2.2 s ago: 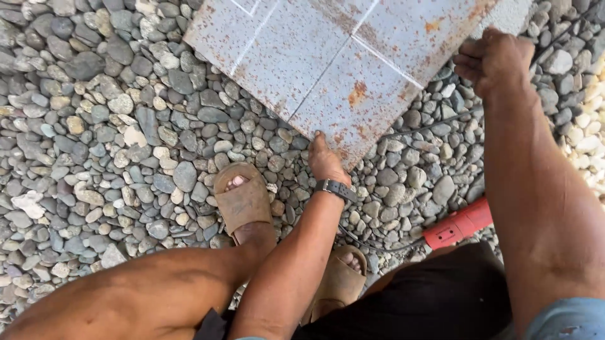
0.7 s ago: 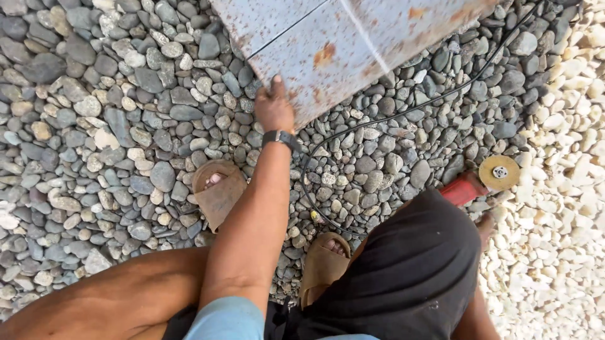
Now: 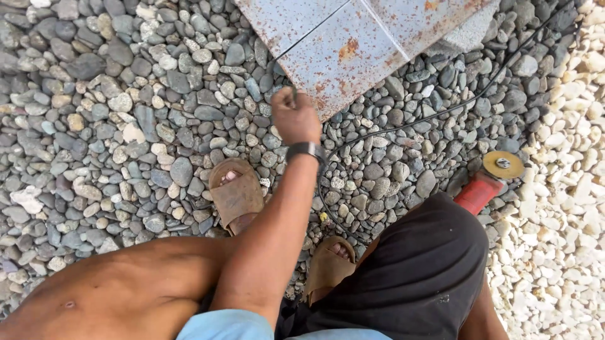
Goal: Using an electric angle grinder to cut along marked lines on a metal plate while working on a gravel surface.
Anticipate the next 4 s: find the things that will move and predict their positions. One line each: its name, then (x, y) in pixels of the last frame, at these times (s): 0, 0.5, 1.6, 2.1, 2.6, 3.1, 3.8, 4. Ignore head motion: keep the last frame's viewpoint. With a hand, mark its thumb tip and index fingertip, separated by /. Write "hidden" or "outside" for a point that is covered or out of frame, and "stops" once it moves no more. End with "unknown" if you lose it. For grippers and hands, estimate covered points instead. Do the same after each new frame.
rusty gray metal plate: (352, 24) (352, 24) (352, 24) (343, 52) (345, 54) (345, 58) stops
red corded angle grinder: (480, 191) (602, 176) (581, 152) (473, 128) (418, 80) (409, 73) (415, 76) (415, 76)
left hand: (305, 94)/(298, 94) (511, 197)/(514, 146) (328, 127)/(337, 128) (316, 95)/(308, 107) (318, 93)/(306, 107) stops
right hand: (473, 197)/(485, 196) outside/(582, 103) (551, 115)/(588, 92) (487, 143)/(527, 90) (473, 123)/(499, 70) (471, 120)/(494, 68) stops

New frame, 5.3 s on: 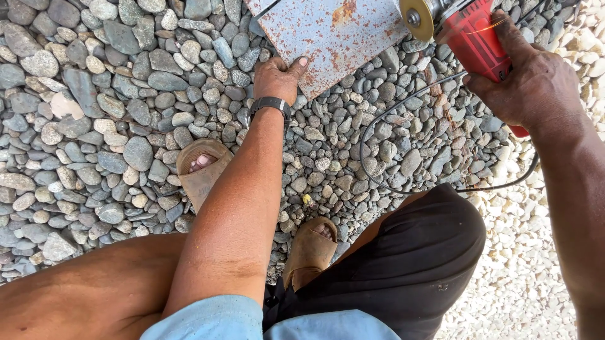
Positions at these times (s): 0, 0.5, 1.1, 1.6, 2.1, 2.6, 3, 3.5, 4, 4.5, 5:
rusty gray metal plate: (337, 17) (338, 18) (340, 19) (342, 17) (342, 13) (343, 15) (342, 14) (340, 25) stops
red corded angle grinder: (475, 40) (467, 30) (461, 18) (457, 5) outside outside outside (467, 32) (470, 50) stops
right hand: (470, 78)/(503, 12) (464, 66)/outside (453, 53)/outside (448, 32)/outside (441, 12)/outside outside outside (465, 65)/(490, 3) (468, 86)/(500, 19) stops

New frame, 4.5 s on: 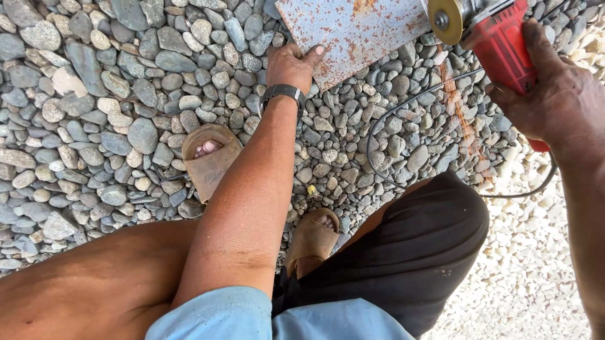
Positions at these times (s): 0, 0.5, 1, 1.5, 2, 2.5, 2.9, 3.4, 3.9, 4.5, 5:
red corded angle grinder: (499, 49) (498, 48) (498, 52) (499, 52) (499, 49) (493, 31) (497, 38) (494, 38) (494, 42) stops
left hand: (321, 46)/(303, 62) (323, 47)/(303, 55) (324, 50)/(301, 54) (324, 50)/(301, 50) (325, 50)/(303, 50) (325, 51)/(308, 57) stops
right hand: (495, 85)/(535, 18) (491, 84)/(533, 17) (493, 87)/(532, 21) (497, 84)/(532, 23) (493, 85)/(530, 19) (489, 67)/outside (492, 79)/(529, 7) (490, 79)/(526, 9) (493, 82)/(526, 11) (497, 87)/(525, 18) (492, 82)/(526, 16)

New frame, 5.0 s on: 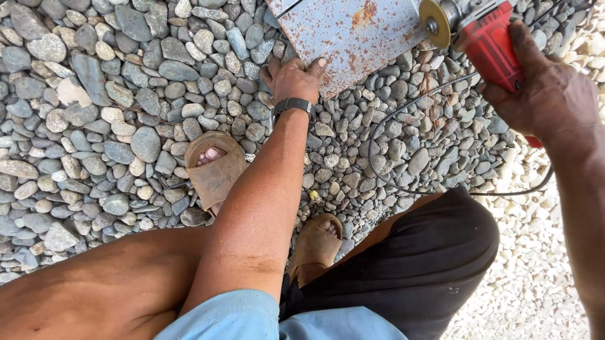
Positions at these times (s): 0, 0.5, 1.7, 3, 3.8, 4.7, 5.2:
red corded angle grinder: (490, 49) (486, 33) (485, 38) (481, 20) (482, 29) (480, 27) (481, 32)
right hand: (490, 83)/(520, 19) (483, 68)/(518, 0) (484, 73)/(517, 6) (480, 57)/outside (480, 62)/outside (476, 63)/outside (478, 67)/outside

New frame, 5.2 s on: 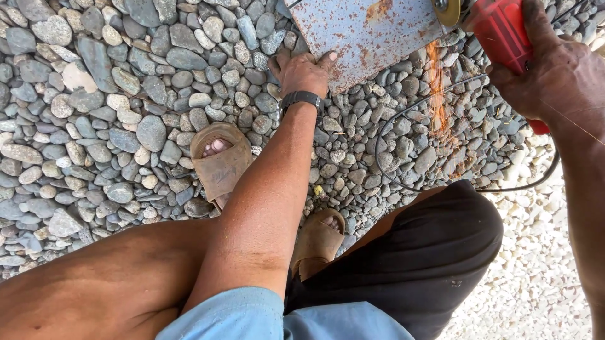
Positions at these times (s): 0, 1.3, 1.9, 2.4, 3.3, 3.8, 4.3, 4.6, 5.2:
red corded angle grinder: (500, 33) (498, 17) (498, 17) (497, 15) (495, 21) (498, 10) stops
right hand: (494, 68)/outside (492, 50)/outside (498, 50)/outside (492, 51)/outside (496, 54)/outside (486, 38)/outside (487, 37)/(512, 0) (492, 44)/outside (494, 48)/outside

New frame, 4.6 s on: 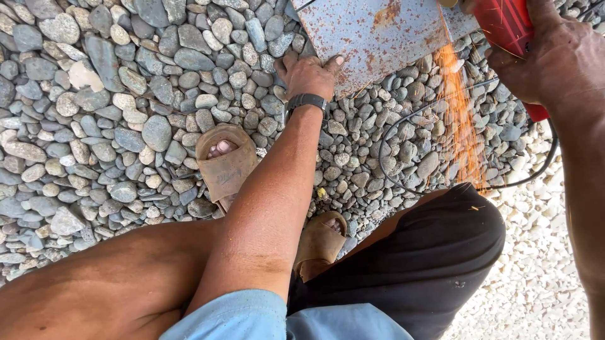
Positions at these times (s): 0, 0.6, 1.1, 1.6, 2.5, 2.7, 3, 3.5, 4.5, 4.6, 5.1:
rusty gray metal plate: (382, 18) (382, 20) (375, 26) (371, 27) (380, 37) stops
red corded angle grinder: (502, 23) (503, 22) (573, 69) (588, 99) (516, 35) (514, 39) (507, 37) (504, 29) (502, 23) stops
left hand: (340, 56)/(322, 64) (341, 57)/(325, 66) (345, 41)/(323, 55) (354, 67)/(309, 58) (347, 86)/(329, 92) (346, 86)/(329, 92) (346, 86)/(326, 91) (345, 87)/(326, 100) (345, 88)/(328, 100) (345, 88)/(327, 98) (345, 89)/(326, 92)
right hand: (498, 53)/outside (499, 56)/(522, 4) (601, 35)/outside (565, 95)/outside (500, 65)/(526, 29) (499, 65)/(525, 33) (496, 63)/(522, 28) (495, 57)/(515, 12) (490, 49)/(509, 1) stops

